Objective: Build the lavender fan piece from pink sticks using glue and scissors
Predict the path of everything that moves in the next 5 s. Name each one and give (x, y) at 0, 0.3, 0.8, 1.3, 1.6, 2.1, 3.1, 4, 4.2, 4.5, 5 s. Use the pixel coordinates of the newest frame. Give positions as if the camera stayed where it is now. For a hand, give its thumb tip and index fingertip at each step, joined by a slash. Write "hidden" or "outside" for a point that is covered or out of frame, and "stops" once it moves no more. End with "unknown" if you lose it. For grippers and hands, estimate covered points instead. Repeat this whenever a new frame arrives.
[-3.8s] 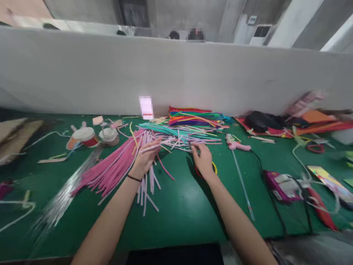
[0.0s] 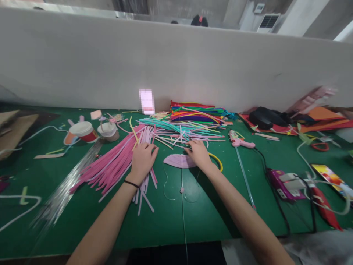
lavender pipe-cleaner fan piece on wire stem: (181, 160) (181, 160) (181, 160) (179, 158) (174, 150) (170, 151) (170, 151) (165, 176) stops
single lavender pipe cleaner: hidden hidden (187, 123) (197, 118) (195, 149) (195, 151) (194, 152) (184, 163) stops
left hand: (158, 149)/(157, 149) (158, 147)/(156, 149) (176, 169)/(173, 156) (173, 165)/(170, 153) (168, 154)/(165, 145) (167, 153)/(164, 145) (167, 152)/(164, 146) (177, 167)/(176, 166) (177, 165)/(175, 164) stops
right hand: (186, 149)/(185, 147) (184, 147)/(183, 148) (200, 141)/(197, 139) (204, 145)/(198, 140) (196, 146)/(190, 150) (193, 152)/(189, 149) (190, 155)/(189, 150) (180, 165)/(181, 164) (181, 164)/(180, 162) (181, 163)/(181, 162) (183, 162)/(182, 161)

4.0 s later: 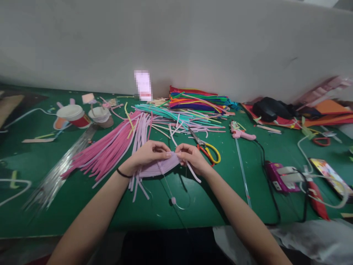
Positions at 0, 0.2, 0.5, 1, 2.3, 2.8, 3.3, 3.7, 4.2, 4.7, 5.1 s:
left hand: (172, 156)/(171, 155) (173, 155)/(171, 154) (172, 154)/(170, 153) (171, 154)/(169, 153) (173, 154)/(170, 153) (172, 152)/(168, 152) (171, 149)/(167, 149) (175, 154)/(172, 154) (174, 164)/(176, 153) (174, 158)/(172, 154) (175, 155)/(175, 156)
right hand: (176, 155)/(177, 154) (177, 154)/(176, 151) (177, 153)/(177, 152) (179, 152)/(178, 151) (179, 151)/(178, 151) (179, 153)/(179, 151) (177, 153)/(178, 154) (176, 151)/(177, 155) (178, 147)/(179, 153) (177, 148)/(179, 152) (176, 150)/(177, 152)

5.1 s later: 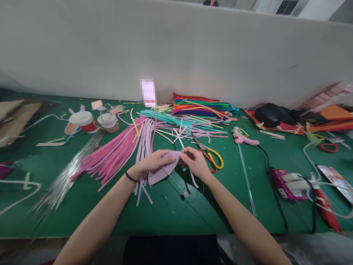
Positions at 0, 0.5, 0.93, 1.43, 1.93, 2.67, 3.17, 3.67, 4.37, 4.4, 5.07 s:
lavender pipe-cleaner fan piece on wire stem: (163, 168) (162, 171) (161, 172) (162, 169) (168, 161) (168, 160) (167, 160) (166, 161) (176, 148) (176, 147) (178, 143)
single lavender pipe cleaner: (186, 157) (184, 158) (183, 159) (185, 158) (188, 156) (188, 153) (186, 153) (187, 153) (196, 149) stops
clear plastic cup with white lid: (109, 122) (109, 122) (109, 122) (109, 122) (109, 122) (109, 122) (122, 109) (116, 112) (113, 120) stops
left hand: (178, 159)/(178, 160) (179, 162)/(180, 165) (180, 169)/(178, 168) (176, 169)/(174, 166) (176, 167)/(176, 162) (120, 121)/(96, 113) (117, 100)/(122, 103) (128, 116)/(109, 105) (162, 139)/(162, 136) (165, 141)/(164, 138) (167, 145)/(167, 148)
right hand: (179, 154)/(180, 157) (177, 155)/(180, 160) (176, 156)/(180, 163) (177, 153)/(181, 161) (182, 149)/(186, 158) (183, 150)/(186, 159) (183, 150)/(186, 159) (182, 151)/(185, 159) (194, 144)/(195, 154) (195, 143)/(195, 153) (191, 143)/(188, 149)

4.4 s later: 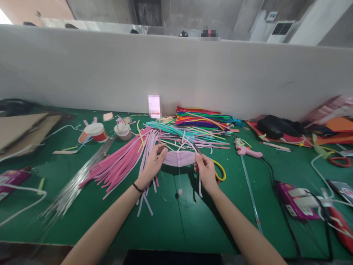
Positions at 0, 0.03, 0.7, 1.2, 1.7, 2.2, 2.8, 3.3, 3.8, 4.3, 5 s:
lavender pipe-cleaner fan piece on wire stem: (179, 158) (179, 158) (182, 154) (181, 154) (179, 154) (177, 158) (156, 160) (168, 168) (179, 161) (181, 159) (175, 160)
single lavender pipe cleaner: (198, 160) (199, 160) (197, 160) (197, 161) (194, 163) (195, 160) (217, 148) (220, 152) (207, 155) (205, 157) (194, 160)
left hand: (166, 150)/(166, 146) (168, 152)/(168, 148) (170, 156)/(170, 158) (171, 157)/(170, 158) (174, 160)/(172, 161) (167, 154)/(169, 154) (161, 153)/(160, 151) (164, 152)/(168, 155) (173, 157)/(174, 153) (176, 176)/(175, 174) (168, 160)/(169, 161)
right hand: (197, 155)/(197, 165) (198, 154)/(198, 164) (193, 154)/(191, 160) (192, 155)/(190, 160) (191, 156)/(188, 161) (197, 154)/(191, 157) (226, 144)/(218, 142) (233, 145)/(222, 151) (217, 147)/(209, 153) (208, 148)/(206, 155) (193, 162)/(190, 163)

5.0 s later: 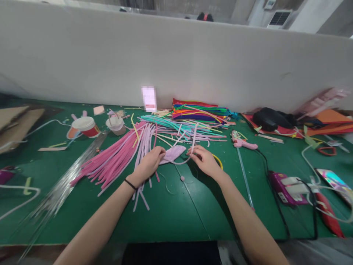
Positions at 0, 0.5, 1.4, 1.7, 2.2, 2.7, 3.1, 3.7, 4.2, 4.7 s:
lavender pipe-cleaner fan piece on wire stem: (172, 154) (170, 157) (170, 164) (171, 164) (171, 160) (168, 160) (165, 160) (169, 160) stops
single lavender pipe cleaner: (191, 153) (183, 157) (176, 159) (179, 158) (179, 156) (175, 155) (175, 156) (175, 153) (174, 153) (165, 149)
left hand: (164, 154)/(166, 156) (163, 149)/(162, 149) (170, 155)/(169, 155) (168, 161)/(168, 161) (165, 153)/(164, 152) (165, 162)/(163, 162) (156, 163)/(154, 159) (167, 161)/(168, 162) (166, 160)/(166, 162) (170, 163)/(171, 165)
right hand: (190, 155)/(187, 157) (181, 163)/(180, 169) (175, 166)/(176, 171) (176, 163)/(176, 171) (175, 167)/(172, 167) (173, 165)/(172, 166) (173, 166)/(173, 166) (176, 164)/(173, 164) (174, 164)/(170, 166) (173, 161)/(171, 158)

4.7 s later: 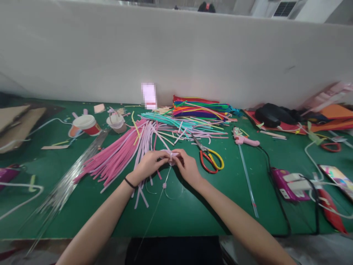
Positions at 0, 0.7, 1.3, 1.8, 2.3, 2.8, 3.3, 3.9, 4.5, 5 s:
lavender pipe-cleaner fan piece on wire stem: (172, 157) (172, 158) (174, 153) (174, 143) (179, 139) (173, 128) (176, 110) (179, 111) (182, 112) (161, 134)
single lavender pipe cleaner: (165, 146) (166, 149) (155, 146) (155, 144) (163, 147) (165, 152) (195, 99) (198, 98) (194, 103) (159, 154)
left hand: (170, 160)/(172, 162) (173, 159)/(175, 154) (165, 151)/(164, 150) (159, 145)/(156, 144) (143, 133)/(141, 120) (180, 135)/(187, 115) (183, 116)/(181, 110) (185, 117)/(186, 107) (189, 119)/(186, 109) (173, 138)/(178, 126)
right hand: (174, 158)/(171, 155) (172, 158)/(173, 159) (187, 150)/(187, 152) (190, 148)/(191, 151) (194, 143)/(194, 144) (181, 123)/(181, 124) (194, 105)/(190, 107) (198, 104)/(196, 106) (208, 101)/(208, 110) (188, 118)/(184, 123)

